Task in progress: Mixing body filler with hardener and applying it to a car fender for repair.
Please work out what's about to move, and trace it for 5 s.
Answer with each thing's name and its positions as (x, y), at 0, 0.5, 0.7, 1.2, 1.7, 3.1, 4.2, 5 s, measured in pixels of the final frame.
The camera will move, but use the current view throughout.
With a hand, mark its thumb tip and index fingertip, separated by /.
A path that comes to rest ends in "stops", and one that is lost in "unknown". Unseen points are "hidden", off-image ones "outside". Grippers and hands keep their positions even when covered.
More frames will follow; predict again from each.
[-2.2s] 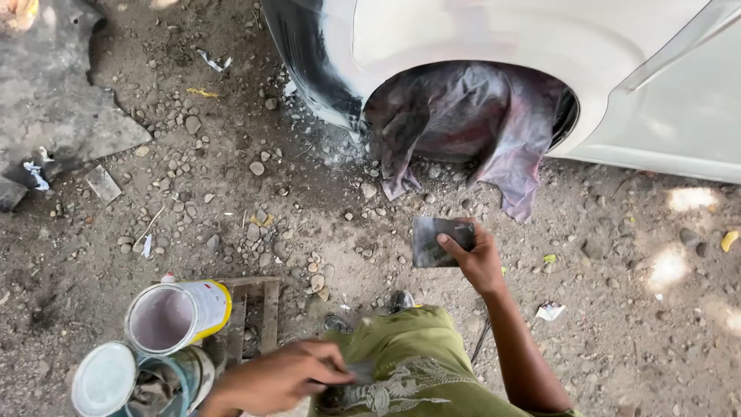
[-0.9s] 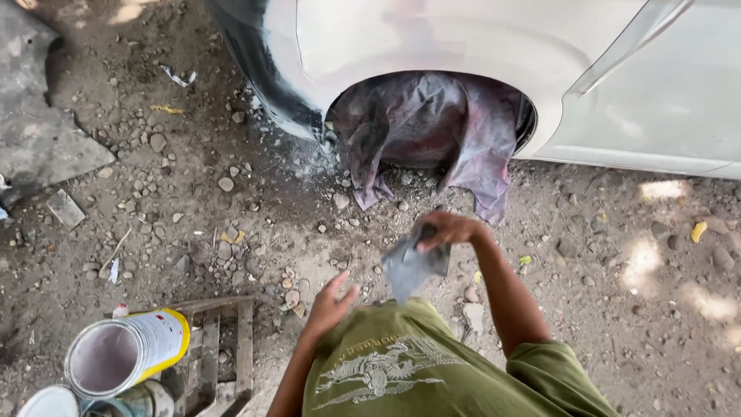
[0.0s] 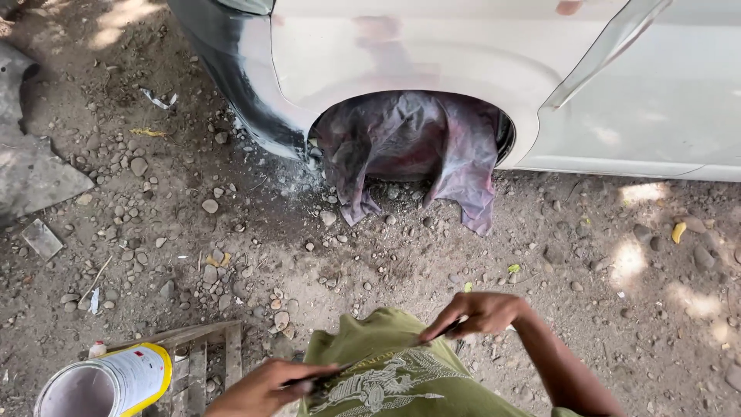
large metal mixing plate: (353, 365) hidden hidden hidden (357, 297) (265, 362) outside (356, 392)
black-handled putty scraper: (440, 332) (413, 342) (403, 346) (404, 327) (390, 321) (370, 255) (365, 287) (346, 273)
left hand: (306, 395)/(319, 375) (333, 368)/(329, 331) (325, 387)/(350, 349) outside/(349, 376) (355, 297)/(358, 279) (231, 360)/(243, 354) outside/(336, 409) (347, 381)/(347, 364)
right hand: (447, 336)/(425, 337) (388, 343)/(355, 329) (363, 335)/(341, 332) (371, 314)/(357, 306) (366, 304)/(363, 312) (372, 254)/(375, 251) (365, 290)/(372, 286) (348, 274)/(352, 261)

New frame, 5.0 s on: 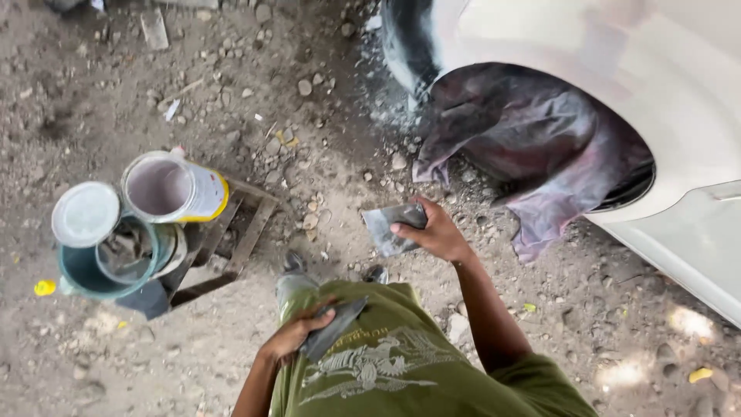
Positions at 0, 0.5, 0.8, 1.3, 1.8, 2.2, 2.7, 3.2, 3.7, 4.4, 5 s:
large metal mixing plate: (336, 327) (338, 273) (288, 304) (228, 197) (231, 187) (255, 165) (279, 148) (275, 157) (273, 136) (325, 167) (219, 227)
black-handled putty scraper: (393, 227) (385, 167) (328, 147) (315, 152) (303, 157) (326, 145) (339, 156) (339, 148) (333, 161) (304, 118) (185, 187)
round can lid: (86, 214) (86, 214) (86, 214) (86, 214) (86, 214) (86, 214) (86, 214) (86, 214) (86, 214) (86, 214) (248, 146)
left hand: (335, 315)/(339, 298) (336, 269)/(349, 255) (274, 287)/(294, 274) (229, 207)/(219, 194) (231, 193)/(224, 183) (253, 165)/(248, 159) (269, 147)/(274, 143) (261, 165)/(271, 167) (266, 143)/(253, 122) (310, 171)/(316, 167) (211, 242)/(215, 235)
right hand: (396, 230)/(404, 219) (382, 170)/(394, 168) (325, 153)/(323, 138) (302, 172)/(302, 166) (310, 162)/(307, 148) (331, 152)/(322, 142) (350, 160)/(329, 147) (362, 171)/(332, 158) (362, 174)/(318, 168) (330, 105)/(306, 104) (274, 131)/(271, 129)

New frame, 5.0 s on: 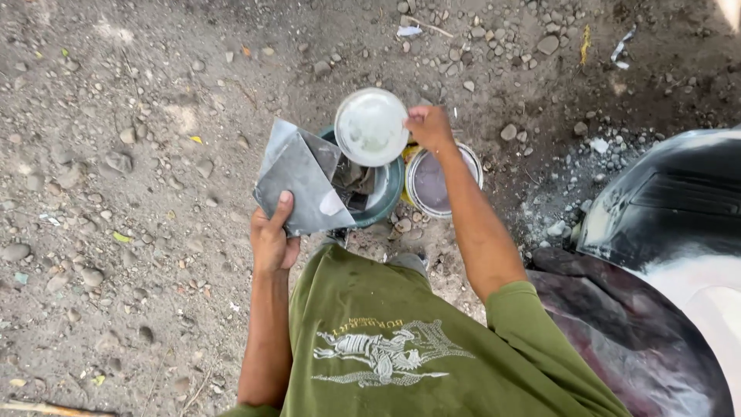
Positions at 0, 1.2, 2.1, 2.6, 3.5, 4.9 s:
large metal mixing plate: (301, 188) (280, 156) (290, 169) (309, 170) (422, 124) (437, 126)
black-handled putty scraper: (296, 139) (278, 106) (295, 120) (315, 128) (405, 68) (429, 75)
round can lid: (372, 126) (457, 171) stops
white and red hardener tube: (395, 117) (395, 117) (395, 117) (496, 107) (516, 125) (507, 128)
left hand: (286, 197)/(294, 192) (265, 164)/(267, 154) (277, 176)/(278, 167) (295, 175)/(297, 167) (413, 127)/(422, 131) (431, 141)/(435, 127)
right hand: (404, 122)/(404, 118) (425, 207)/(441, 177) (470, 133)/(485, 99) (489, 118)/(504, 94) (467, 132)/(475, 120) (465, 141)/(463, 131)

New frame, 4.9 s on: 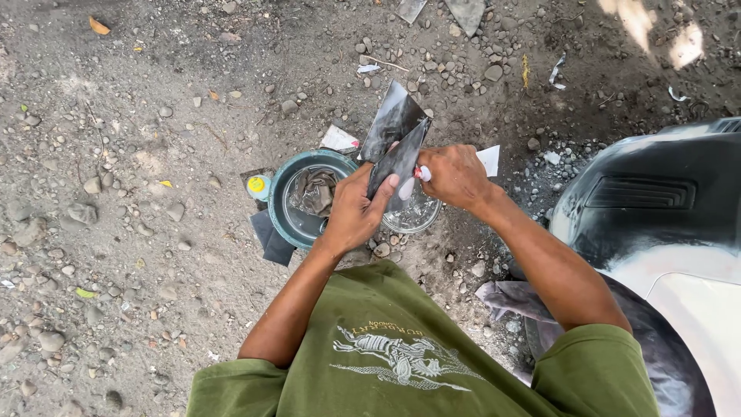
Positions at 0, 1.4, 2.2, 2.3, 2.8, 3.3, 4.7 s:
large metal mixing plate: (399, 164) (360, 173) (405, 199) (405, 200) (400, 197) (395, 195) (392, 188)
black-handled putty scraper: (391, 118) (349, 113) (409, 136) (411, 132) (406, 131) (401, 133) (392, 130)
white and red hardener tube: (459, 166) (432, 275) (462, 210) (463, 209) (471, 204) (481, 200) (478, 189)
left hand: (395, 179)/(397, 165) (345, 177)/(353, 168) (397, 201)/(400, 197) (397, 200)/(400, 196) (393, 199)/(396, 196) (389, 199)/(392, 190) (389, 192)/(386, 180)
right hand: (422, 177)/(420, 168) (421, 265)/(430, 255) (455, 209)/(465, 204) (458, 208)/(467, 202) (462, 206)/(470, 200) (469, 208)/(468, 196) (458, 199)/(456, 178)

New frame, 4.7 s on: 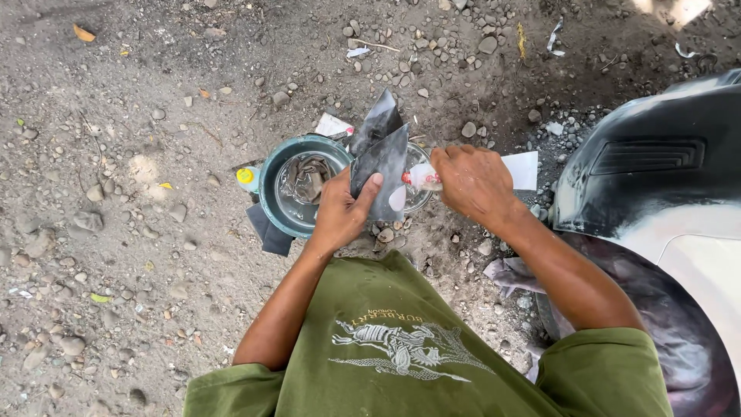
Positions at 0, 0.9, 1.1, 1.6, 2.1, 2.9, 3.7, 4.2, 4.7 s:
large metal mixing plate: (383, 174) (317, 154) (320, 155) (329, 168) (381, 211) (430, 143) (444, 179) (485, 185) (520, 192)
black-handled putty scraper: (379, 117) (282, 111) (284, 110) (301, 123) (390, 155) (437, 208) (493, 226) (515, 241) (540, 242)
white and red hardener tube: (469, 174) (406, 179) (405, 181) (404, 177) hidden hidden (391, 160) stops
left hand: (380, 177)/(377, 167) (306, 163)/(306, 152) (309, 165)/(311, 155) (315, 171)/(321, 161) (367, 206)/(375, 200) (423, 157)/(424, 128) (438, 180)/(437, 182) (478, 182)/(471, 191) (513, 188)/(516, 191)
right hand: (449, 184)/(445, 163) (394, 188)/(397, 171) (390, 192)/(395, 172) (384, 192)/(398, 169) (424, 157)/(406, 159) (430, 223)/(428, 195) (471, 255)/(478, 222) (496, 258)/(510, 231) (508, 252)/(529, 233)

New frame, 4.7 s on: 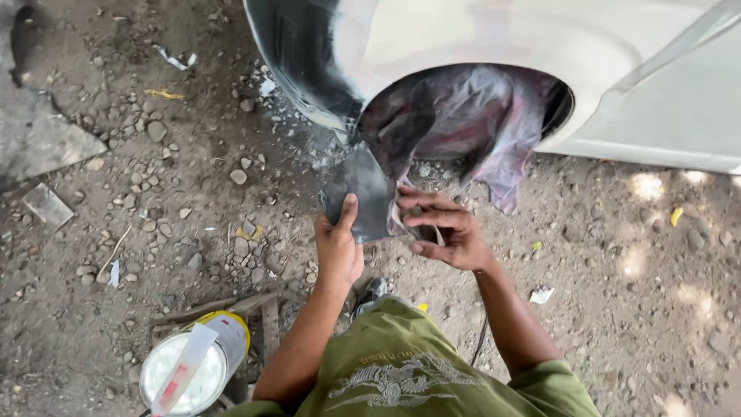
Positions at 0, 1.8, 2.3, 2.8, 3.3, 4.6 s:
large metal mixing plate: (358, 195) (382, 128) (388, 79) (368, 97) (380, 103) (382, 87)
black-handled putty scraper: (415, 218) (537, 145) (411, 124) (414, 121) (404, 137) (427, 114)
left hand: (351, 200)/(354, 195) (370, 125)/(366, 138) (378, 93)/(386, 92) (353, 95)/(356, 103) (370, 100)/(375, 121) (372, 85)/(378, 99)
right hand: (410, 249)/(403, 224) (508, 184)/(502, 134) (389, 149)/(386, 122) (391, 155)/(393, 124) (395, 156)/(396, 124) (400, 145)/(399, 113)

